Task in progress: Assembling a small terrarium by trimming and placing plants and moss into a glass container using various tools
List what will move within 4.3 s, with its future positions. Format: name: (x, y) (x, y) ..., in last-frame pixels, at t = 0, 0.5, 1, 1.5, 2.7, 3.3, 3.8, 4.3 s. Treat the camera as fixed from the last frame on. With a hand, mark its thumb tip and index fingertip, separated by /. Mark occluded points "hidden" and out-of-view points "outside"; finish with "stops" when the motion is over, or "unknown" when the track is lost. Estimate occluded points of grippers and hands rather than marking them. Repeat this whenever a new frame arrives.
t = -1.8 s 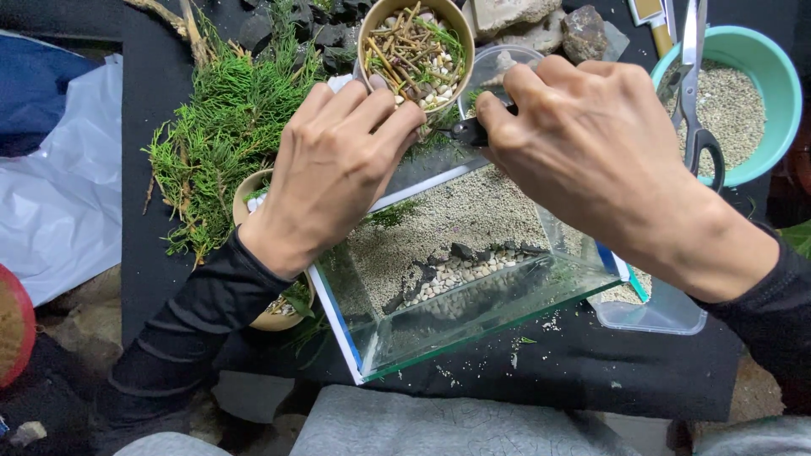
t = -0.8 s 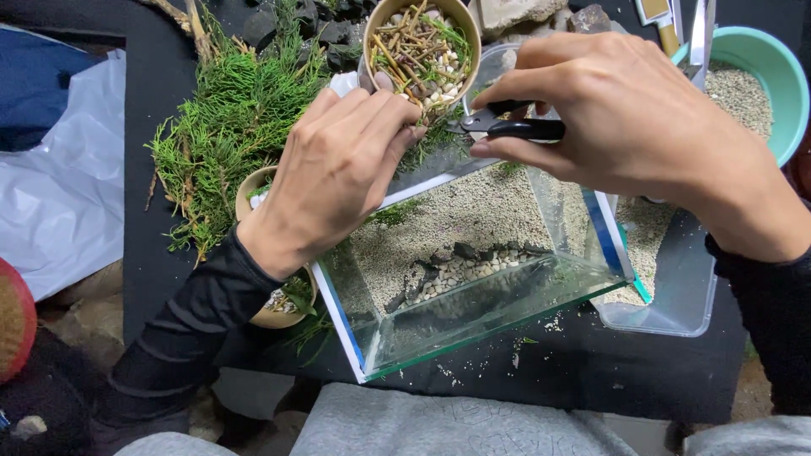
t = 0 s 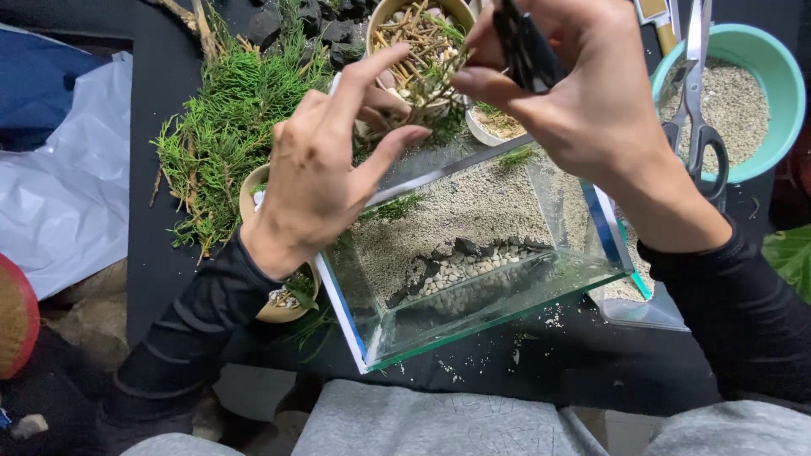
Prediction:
black-handled cutting pliers: (525, 48) (577, 42) (623, 38) outside (743, 107) (745, 109) stops
branched evergreen sprig: (433, 84) (439, 85) (440, 86) (451, 93) (455, 99) (453, 97) (454, 108) (454, 104)
left hand: (426, 130)/(402, 55) (405, 143)/(400, 120) (407, 147)/(401, 125) (415, 146)/(412, 126) (415, 145)/(411, 124) (416, 143)/(409, 130) (415, 145)/(408, 133) (417, 144)/(410, 126)
right hand: (441, 78)/(478, 63) (483, 17)/(494, 32) (538, 6)/(558, 18) (766, 94)/(794, 83) (705, 117)/(743, 81) (681, 98)/(707, 71) (665, 82)/(672, 60) (712, 142)/(739, 124)

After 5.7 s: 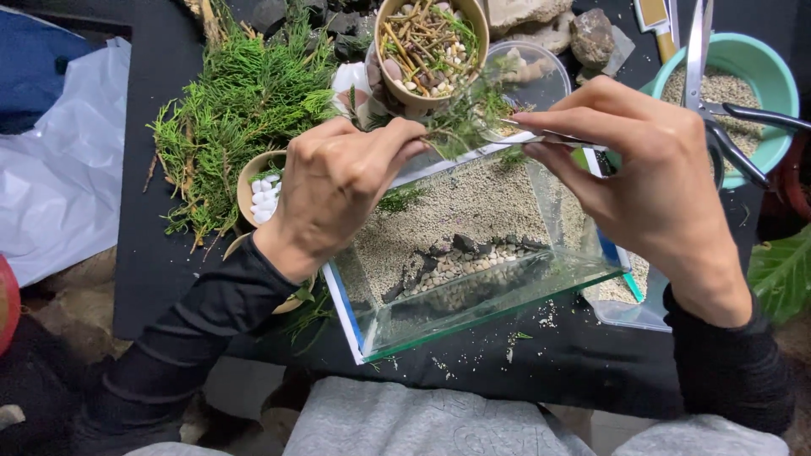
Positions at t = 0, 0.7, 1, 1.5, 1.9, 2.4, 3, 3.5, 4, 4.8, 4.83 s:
metal tweezers: (547, 138) (531, 143) (536, 153) (552, 176) (565, 131) (568, 126) (592, 146) hidden hidden hidden hidden
branched evergreen sprig: (464, 119) (459, 112) (465, 117) (463, 126) (460, 125) (459, 125) (528, 157) (517, 164) (507, 156) (501, 159) (501, 159)
left hand: (428, 144)/(412, 137) (429, 138)/(404, 143) (426, 140)/(411, 135) (427, 153)/(405, 151) (427, 155)/(398, 161) (426, 155)/(395, 161) (454, 185)/(437, 112) (484, 173)/(475, 160) (465, 161)/(458, 168) (474, 157)/(470, 150) (475, 157)/(471, 149)
right hand: (521, 148)/(514, 116) (517, 158)/(520, 127) (518, 164)/(524, 137) (543, 198)/(534, 167) (540, 154)/(534, 119) (536, 138)/(527, 114) (602, 151)/(586, 139) (572, 191)/(561, 188) (560, 179)/(544, 181) (547, 179)/(540, 178) (549, 182)/(541, 178)

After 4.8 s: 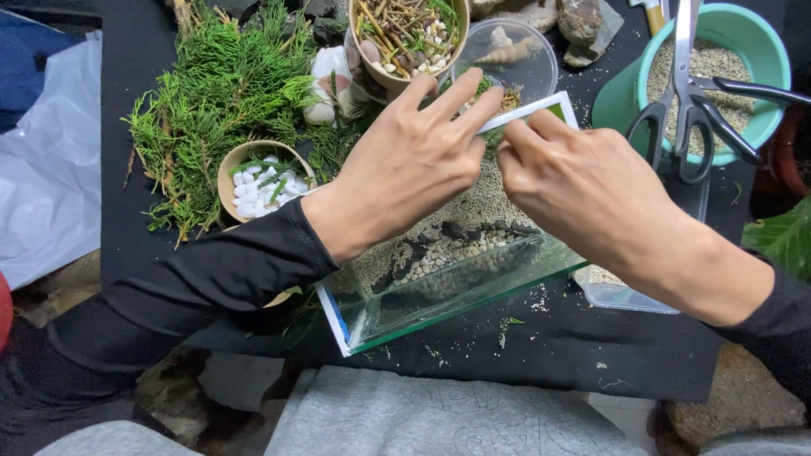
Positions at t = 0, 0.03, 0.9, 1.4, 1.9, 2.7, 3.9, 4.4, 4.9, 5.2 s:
branched evergreen sprig: (492, 142) (492, 142) (505, 141) stops
left hand: (464, 141)/(460, 134) (465, 140)/(460, 132) (469, 136)/(459, 140) (465, 138)/(460, 139) (470, 145)/(457, 143) (472, 148)/(460, 141) (474, 153)/(463, 150) (469, 151)/(486, 130) (477, 153)/(495, 125) (469, 154)/(485, 134)
right hand: (539, 161)/(532, 160) (542, 164)/(534, 160) (561, 186)/(543, 202) (542, 178)/(535, 205) (525, 177)/(525, 202) (542, 180)/(531, 197) (574, 216)/(548, 211) (534, 173)/(529, 186) (545, 180)/(525, 191) (545, 183)/(527, 192)

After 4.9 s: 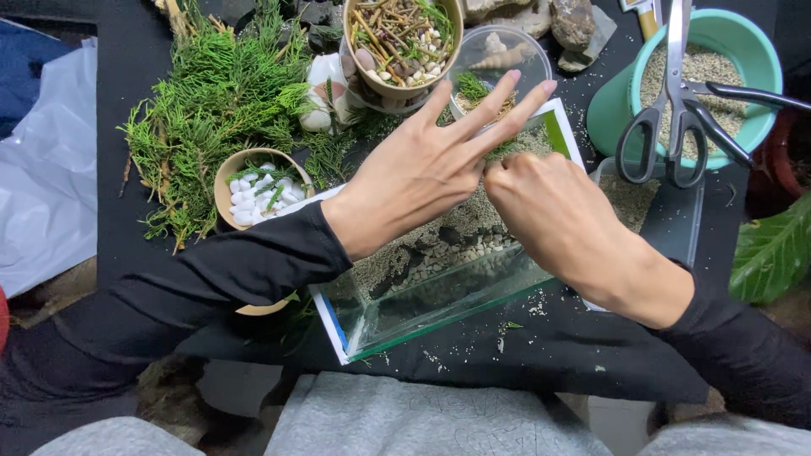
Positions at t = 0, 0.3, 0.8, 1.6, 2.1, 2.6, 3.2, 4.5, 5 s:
metal tweezers: hidden hidden hidden (570, 206) (508, 174) hidden hidden hidden hidden
left hand: (470, 161)/(487, 133) (462, 161)/(478, 141) (459, 158)/(469, 142) (464, 147)/(441, 168) (468, 144)/(451, 159) (478, 141)/(484, 124) (485, 150)/(479, 141) (463, 150)/(458, 140) (472, 161)/(470, 152)
right hand: (539, 186)/(519, 197) (539, 189)/(520, 198) (537, 183)/(528, 195) (599, 225)/(581, 205) (546, 198)/(537, 205) (535, 183)/(528, 200) (538, 178)/(526, 192) (544, 184)/(533, 195) (543, 183)/(532, 193)

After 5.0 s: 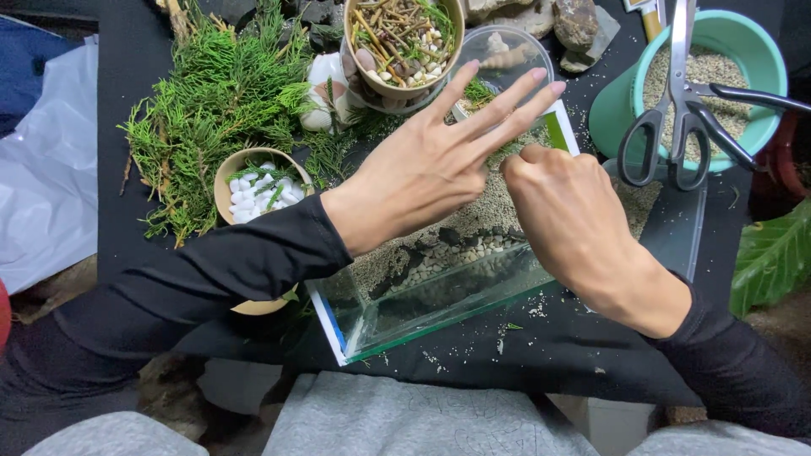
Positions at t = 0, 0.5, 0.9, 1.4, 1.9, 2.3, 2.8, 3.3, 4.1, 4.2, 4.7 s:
metal tweezers: hidden hidden hidden hidden hidden hidden hidden (545, 204) (525, 163) (530, 166) (538, 191)
branched evergreen sprig: (506, 151) (505, 152) (505, 151) (504, 151) (502, 151) (501, 152) (502, 151) (489, 153) stops
left hand: (473, 162)/(471, 152) (464, 149)/(452, 150) (466, 150)/(456, 144) (461, 150)/(451, 147) (461, 153)/(473, 140) (461, 150)/(445, 152) (464, 153)/(456, 151) (453, 156)/(439, 166) (457, 146)/(450, 159) (455, 144)/(442, 163) (466, 137)/(461, 150)
right hand: (545, 184)/(533, 194) (546, 187)/(532, 198) (542, 187)/(527, 196) (543, 192)/(527, 204) (542, 197)/(523, 207) (542, 194)/(531, 200) (546, 191)/(539, 197) (568, 223)/(560, 206) (569, 192)/(560, 207) (576, 195)/(565, 210) (572, 222)/(560, 219)

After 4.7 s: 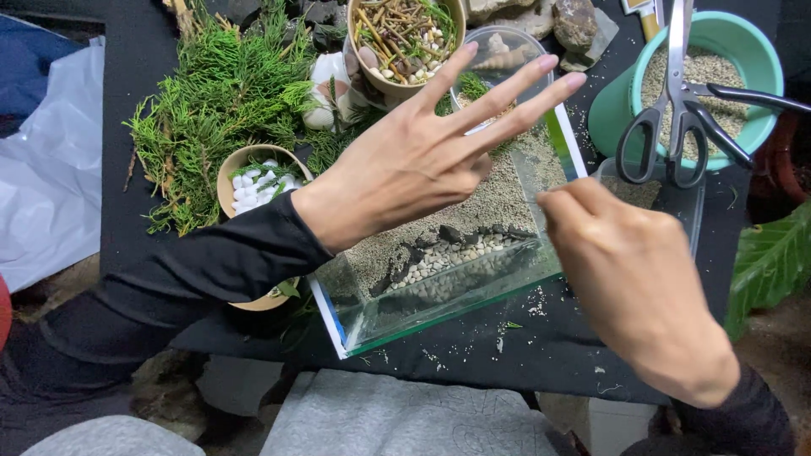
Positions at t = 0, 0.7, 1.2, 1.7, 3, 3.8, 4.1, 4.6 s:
metal tweezers: (535, 190) (592, 190) (627, 198) (644, 172) (613, 196) (730, 130) (720, 117) (732, 142)
small evergreen cutting: hidden hidden hidden hidden (226, 77) (310, 37) (455, 93) (462, 105)
left hand: (464, 135)/(460, 149) (313, 65)/(304, 48) (199, 121)/(166, 89) (196, 147)/(150, 147) (212, 90)/(202, 93) (273, 37)/(281, 31) (404, 105)/(412, 90) (415, 123)/(431, 110)
right hand: (568, 220)/(557, 217) (623, 212)/(623, 202) (645, 218)/(667, 178) (656, 193)/(685, 154) (624, 210)/(640, 188) (731, 169)/(758, 129) (731, 141)/(737, 121) (734, 139)/(730, 130)

